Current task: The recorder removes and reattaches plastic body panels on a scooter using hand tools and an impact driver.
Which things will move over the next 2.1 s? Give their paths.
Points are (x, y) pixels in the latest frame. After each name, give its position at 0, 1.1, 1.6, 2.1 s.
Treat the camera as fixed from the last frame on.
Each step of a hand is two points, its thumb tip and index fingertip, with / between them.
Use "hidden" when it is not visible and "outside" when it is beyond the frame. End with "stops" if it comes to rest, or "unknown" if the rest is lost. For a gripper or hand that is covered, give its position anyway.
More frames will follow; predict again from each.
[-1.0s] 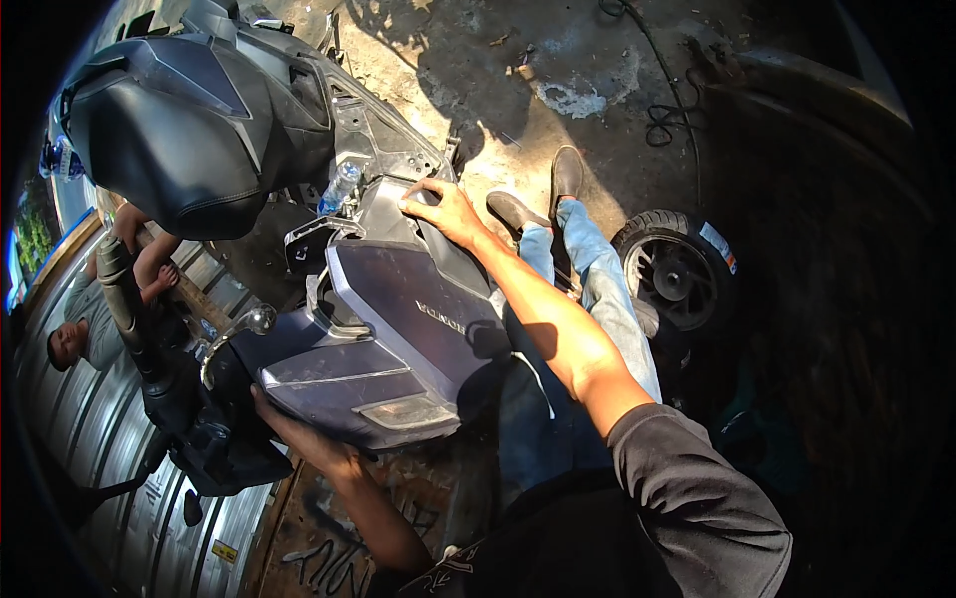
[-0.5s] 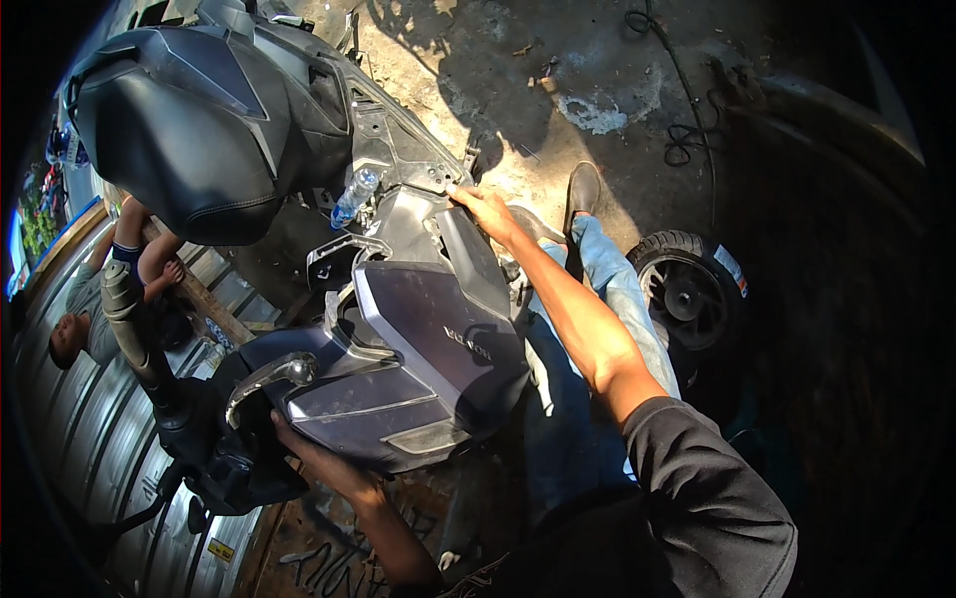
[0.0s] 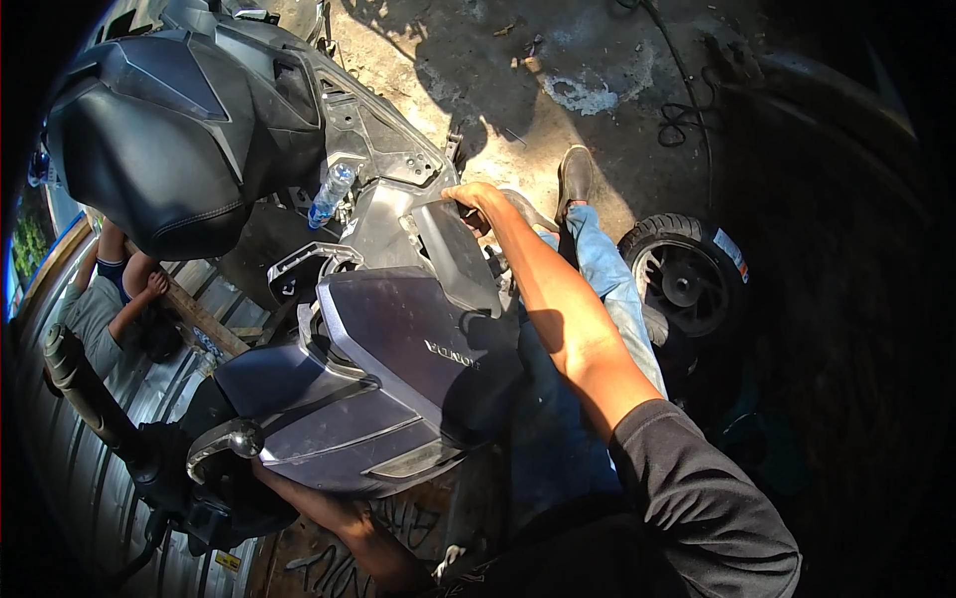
dark blue Honda front fairing panel: (391, 374) (416, 340) (424, 332) (416, 355)
left hand: (258, 470)/(260, 435) (261, 440)/(282, 401) (265, 438)/(287, 404) (263, 439)/(275, 405)
right hand: (440, 193)/(453, 214) (469, 181)/(468, 192) (477, 178)/(471, 194) (467, 197)/(465, 204)

